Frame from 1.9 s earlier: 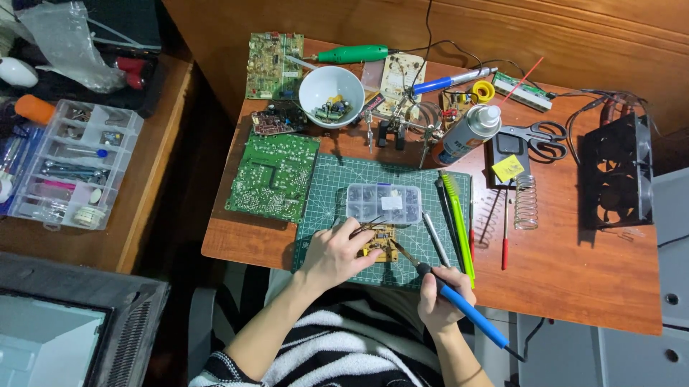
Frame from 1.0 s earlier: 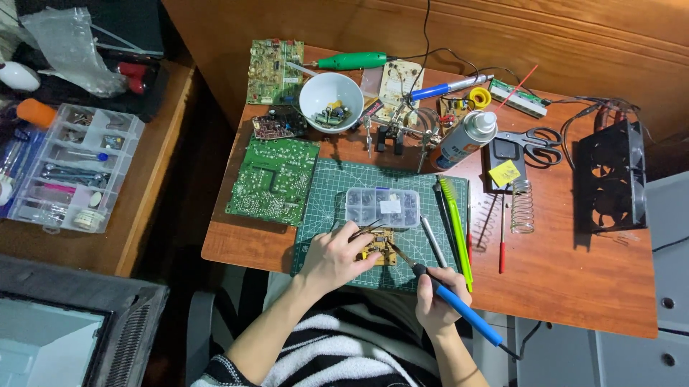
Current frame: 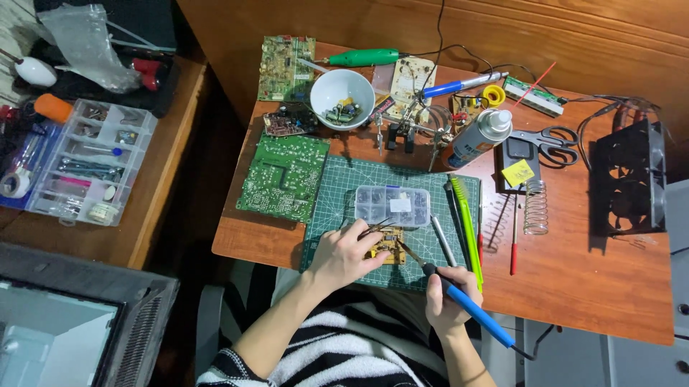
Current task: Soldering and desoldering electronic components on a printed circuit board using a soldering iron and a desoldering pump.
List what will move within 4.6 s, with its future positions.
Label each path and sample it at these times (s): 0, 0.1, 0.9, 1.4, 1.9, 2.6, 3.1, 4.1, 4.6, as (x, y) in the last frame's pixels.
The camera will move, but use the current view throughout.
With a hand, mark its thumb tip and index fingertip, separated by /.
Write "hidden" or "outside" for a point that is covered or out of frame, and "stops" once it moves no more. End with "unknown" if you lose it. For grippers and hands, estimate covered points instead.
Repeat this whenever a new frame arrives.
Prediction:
blue-handled soldering iron: (459, 298) (460, 298) (464, 300) (481, 301) (482, 300) (487, 305) stops
right hand: (436, 277)/(442, 270) (438, 278)/(443, 272) (443, 281)/(447, 277) (463, 279)/(466, 277) (465, 277)/(466, 277) (470, 279)/(472, 279) stops

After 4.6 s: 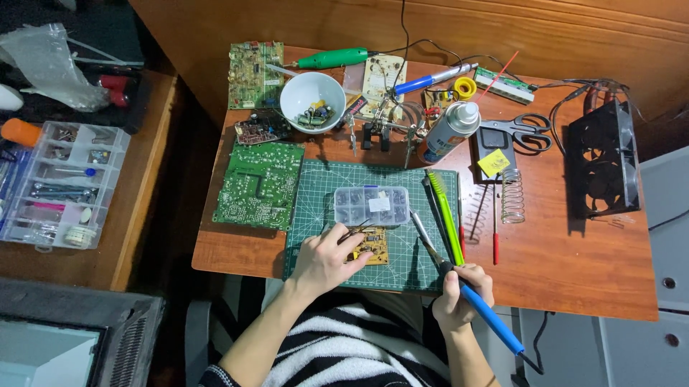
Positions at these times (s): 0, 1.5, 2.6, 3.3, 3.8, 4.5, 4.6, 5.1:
blue-handled soldering iron: (473, 298) (451, 293) (470, 284) (474, 277) (480, 269) (470, 286) (469, 287) (451, 302)
black curved tweezers: (351, 231) (352, 231) (359, 240) (363, 241) (374, 237) (345, 232) (346, 230) (351, 223)
left hand: (370, 252)/(362, 236) (370, 251)/(361, 237) (370, 257)/(368, 242) (370, 259)/(371, 245) (362, 254)/(375, 251) (366, 251)/(360, 229) (364, 250)/(364, 226) (368, 251)/(366, 226)
right hand: (454, 275)/(457, 272) (432, 276)/(436, 272) (446, 268)/(447, 268) (454, 263)/(456, 265) (464, 258)/(463, 262) (448, 273)/(449, 275) (447, 275)/(448, 276) (429, 287)/(430, 286)

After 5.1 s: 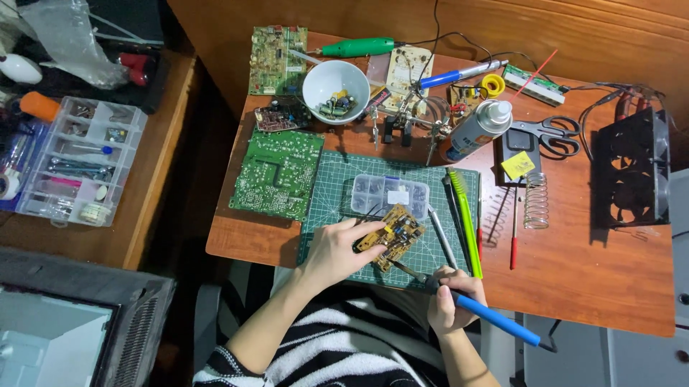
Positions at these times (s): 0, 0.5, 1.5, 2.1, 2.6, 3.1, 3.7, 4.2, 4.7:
blue-handled soldering iron: (467, 304) (469, 300) (448, 305) (445, 308) (433, 311) (431, 312) (430, 319) (440, 313) (438, 312)
small yellow-brown circuit board: (390, 236) (384, 219) stops
small clear compartment box: (390, 197) (384, 183) stops
left hand: (383, 247)/(383, 222) (374, 225)/(376, 221) (373, 223)/(372, 228) stops
right hand: (445, 288)/(446, 286) (451, 285)/(453, 281) (423, 282)/(430, 278) (423, 282)/(427, 284) (412, 286)/(417, 289) (411, 290)/(416, 289) (409, 292)/(411, 294) (422, 290)/(425, 288) (417, 289)/(421, 289)

